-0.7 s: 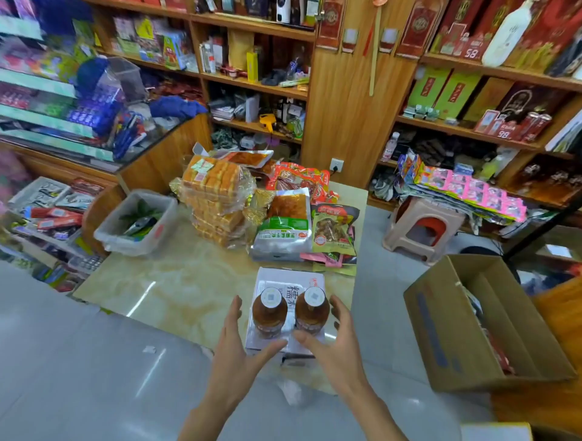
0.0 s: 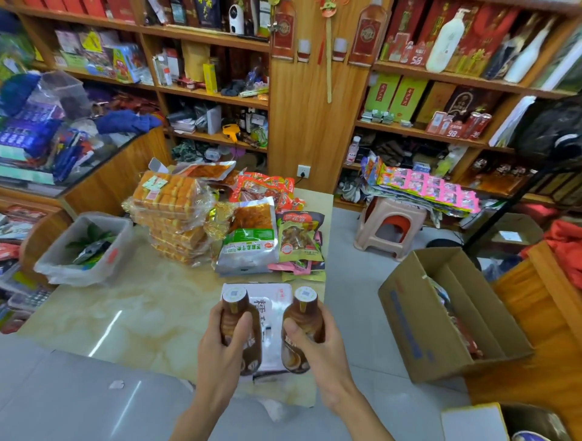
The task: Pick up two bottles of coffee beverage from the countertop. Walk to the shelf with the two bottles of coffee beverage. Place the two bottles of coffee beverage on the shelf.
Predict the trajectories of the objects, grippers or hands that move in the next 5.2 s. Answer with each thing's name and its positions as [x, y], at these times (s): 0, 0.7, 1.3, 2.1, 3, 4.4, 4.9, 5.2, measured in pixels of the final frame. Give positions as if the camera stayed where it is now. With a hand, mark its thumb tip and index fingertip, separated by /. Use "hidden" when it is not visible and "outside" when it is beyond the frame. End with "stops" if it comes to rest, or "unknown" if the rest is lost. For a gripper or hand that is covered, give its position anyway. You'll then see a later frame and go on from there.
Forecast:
brown coffee bottle: [241, 334] outside hidden hidden hidden hidden hidden hidden

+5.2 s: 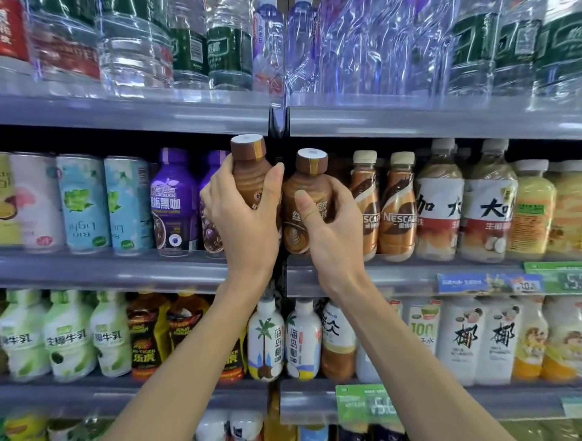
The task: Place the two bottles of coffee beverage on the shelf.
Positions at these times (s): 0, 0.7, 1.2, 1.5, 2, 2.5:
brown coffee bottle: [254, 189] [259, 198] [260, 195] [266, 200] [265, 209] [263, 209]
left hand: [275, 168]/[241, 160] [281, 183]/[248, 177] [284, 175]/[239, 169] [286, 176]/[245, 180] [279, 178]/[241, 174] [278, 197]/[245, 160]
right hand: [298, 196]/[322, 179] [289, 188]/[324, 173] [294, 188]/[328, 173] [296, 187]/[326, 167] [302, 186]/[329, 178] [295, 185]/[325, 178]

